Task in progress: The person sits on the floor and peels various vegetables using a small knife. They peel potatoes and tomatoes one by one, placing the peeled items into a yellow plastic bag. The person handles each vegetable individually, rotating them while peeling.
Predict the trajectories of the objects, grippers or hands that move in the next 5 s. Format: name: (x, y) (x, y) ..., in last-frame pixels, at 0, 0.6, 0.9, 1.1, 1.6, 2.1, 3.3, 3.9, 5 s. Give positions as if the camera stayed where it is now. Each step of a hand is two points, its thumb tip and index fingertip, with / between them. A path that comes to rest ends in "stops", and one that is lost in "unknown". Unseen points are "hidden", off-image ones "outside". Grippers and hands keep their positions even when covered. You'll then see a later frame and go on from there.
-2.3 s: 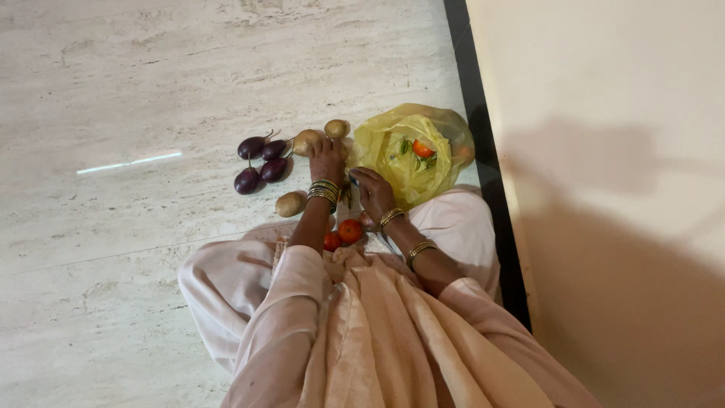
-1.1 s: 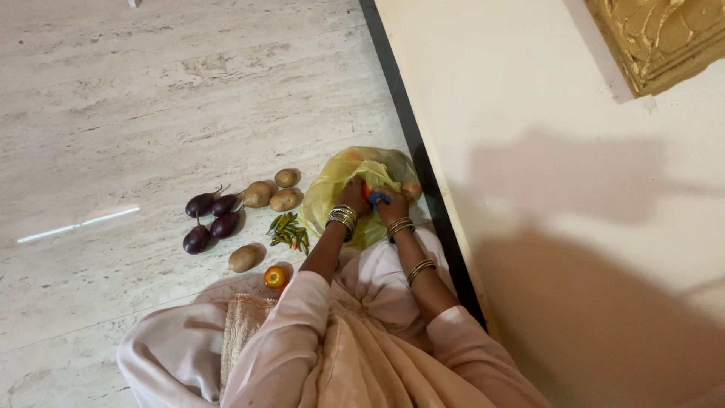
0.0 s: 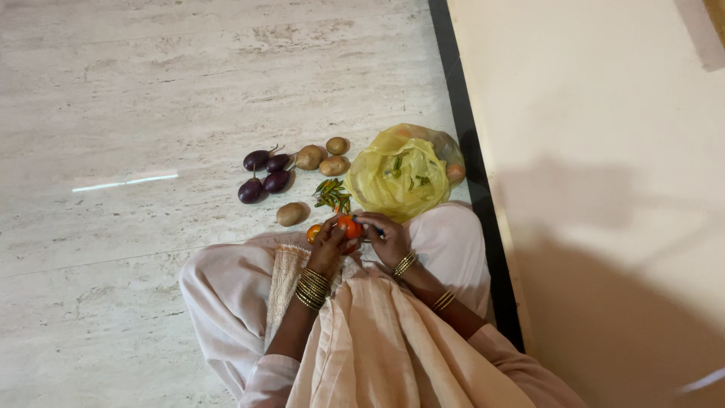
small blue scrubbing pad: (359, 219) (352, 217) (349, 219) (345, 223) (348, 218) stops
left hand: (344, 228)/(347, 217) (338, 225)/(342, 215) (337, 226)/(345, 217) (331, 224)/(339, 216) (328, 220)/(338, 216) (330, 221)/(338, 218) (337, 224)/(347, 220) stops
right hand: (368, 227)/(360, 219) (363, 229)/(352, 219) (362, 232)/(349, 221) (356, 236)/(344, 227) (359, 233)/(346, 221) stops

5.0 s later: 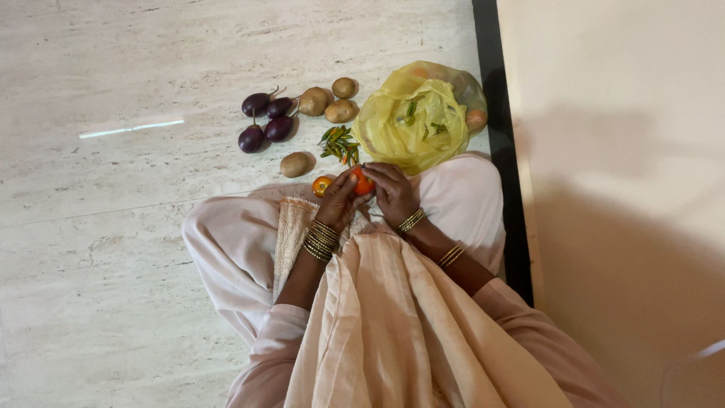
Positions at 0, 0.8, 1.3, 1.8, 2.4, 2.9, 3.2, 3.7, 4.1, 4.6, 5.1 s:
small blue scrubbing pad: (364, 167) (357, 174) (357, 173) (356, 173) (363, 169) (367, 168) (368, 166) (376, 168) (376, 169) (374, 171) (399, 158)
red tomato: (360, 180) (350, 177) (350, 179) (350, 177) (353, 175) (353, 173) (358, 178) (312, 167) (344, 194) (336, 192) (339, 188)
left hand: (350, 176)/(359, 167) (342, 171)/(350, 170) (342, 172)/(351, 169) (341, 171)/(351, 169) (343, 172)/(353, 170) (346, 174)/(350, 170) (351, 177)/(355, 171) (311, 165)/(308, 162) (351, 197)/(337, 184) (344, 199)/(333, 178) (349, 190)/(339, 172)
right hand: (375, 183)/(363, 170) (369, 196)/(355, 181) (369, 194)/(355, 181) (370, 194)/(355, 181) (375, 185)/(363, 170) (378, 183)/(368, 165) (379, 181)/(369, 165) (385, 172)/(376, 158) (385, 171)/(378, 160) (383, 171)/(376, 160) (395, 162)/(399, 145)

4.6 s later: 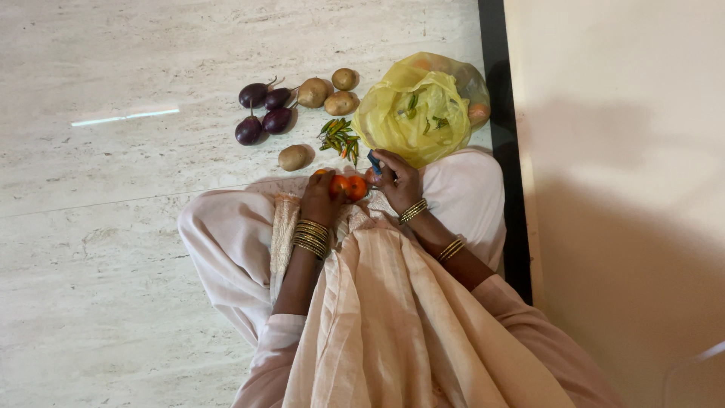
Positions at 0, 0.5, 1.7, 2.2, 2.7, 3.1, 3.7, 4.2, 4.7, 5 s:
small blue scrubbing pad: (375, 163) (400, 151) (424, 114) (361, 181) (361, 193) stops
left hand: (344, 192)/(333, 170) (349, 183)/(339, 164) (416, 118)/(412, 109) (364, 183)/(365, 173) (358, 188)/(361, 177) (360, 190)/(363, 178) (359, 191)/(361, 180) (357, 192)/(359, 177) stops
right hand: (383, 164)/(376, 152) (396, 155)/(400, 137) (427, 125)/(425, 105) (374, 185)/(359, 175) (370, 196)/(354, 189) stops

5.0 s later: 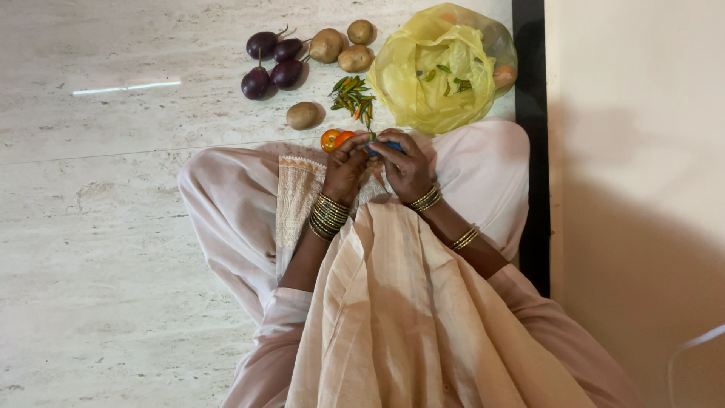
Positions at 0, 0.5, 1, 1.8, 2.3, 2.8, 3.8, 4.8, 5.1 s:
small blue scrubbing pad: (383, 147) (389, 142) (386, 143) (444, 100) (455, 97) (437, 108) (402, 126) (405, 115) (464, 75)
red tomato: (346, 141) (346, 141) (346, 141) (358, 122) (367, 132) (358, 118) (366, 122) (358, 126) (356, 128)
left hand: (368, 151)/(370, 135) (372, 152)/(374, 138) (369, 148)/(374, 137) (352, 126)/(349, 117) (376, 138)/(371, 122) (363, 152)/(356, 153) (369, 127)/(367, 122) (371, 119)/(366, 105) (421, 94)/(420, 84)
right hand: (387, 151)/(374, 141) (390, 148)/(378, 137) (392, 146)/(381, 135) (443, 101)/(446, 87) (454, 93)/(458, 83) (438, 106)/(438, 96) (408, 127)/(400, 115) (410, 114)/(406, 102) (465, 70)/(471, 60)

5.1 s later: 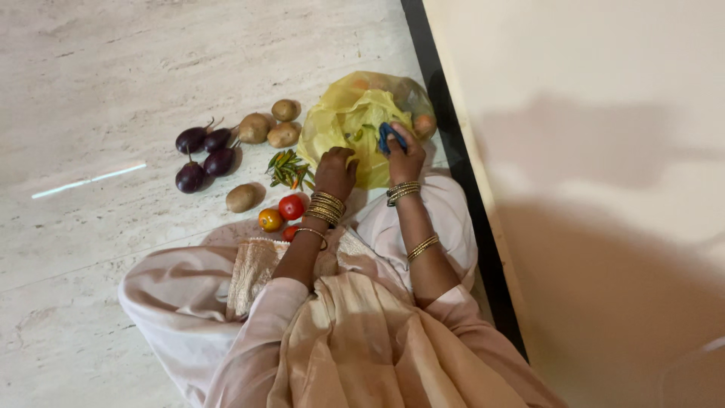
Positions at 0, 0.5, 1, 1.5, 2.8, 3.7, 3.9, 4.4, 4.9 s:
small blue scrubbing pad: (390, 138) (417, 129) (431, 125) (401, 128) (417, 128) (403, 135) (376, 155) (329, 198) (314, 201)
orange-red tomato: hidden hidden hidden hidden hidden (355, 179) (326, 198) (318, 205) (317, 207)
yellow plastic bag: (362, 126) (378, 131) (384, 128) (392, 136) (391, 128) (373, 144) (358, 159) stops
left hand: (355, 160)/(352, 152) (360, 109)/(369, 83) (350, 80)/(347, 80) (375, 101)/(374, 93) (384, 133)/(377, 119) (364, 191)/(349, 165) (328, 207)/(316, 189) (310, 212)/(314, 190) (310, 212)/(311, 192)
right hand: (389, 134)/(392, 124) (416, 130)/(422, 123) (430, 124)/(432, 104) (400, 128)/(400, 121) (421, 118)/(420, 115) (405, 130)/(405, 119) (377, 152)/(376, 142) (331, 197)/(326, 187) (330, 205)/(312, 196)

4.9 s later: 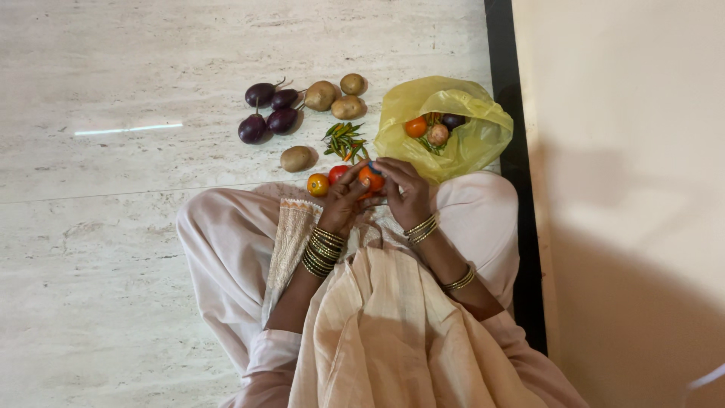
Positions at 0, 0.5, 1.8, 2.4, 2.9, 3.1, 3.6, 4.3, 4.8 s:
orange-red tomato: (370, 178) (368, 178) (363, 173) (370, 176) (364, 172) stops
left hand: (364, 181)/(366, 162) (359, 176)/(366, 162) (351, 171)/(361, 168) (358, 177)/(366, 166) (350, 171)/(362, 166) (351, 172)/(362, 167) (349, 172)/(359, 168) (348, 170)/(356, 164) (354, 173)/(360, 163)

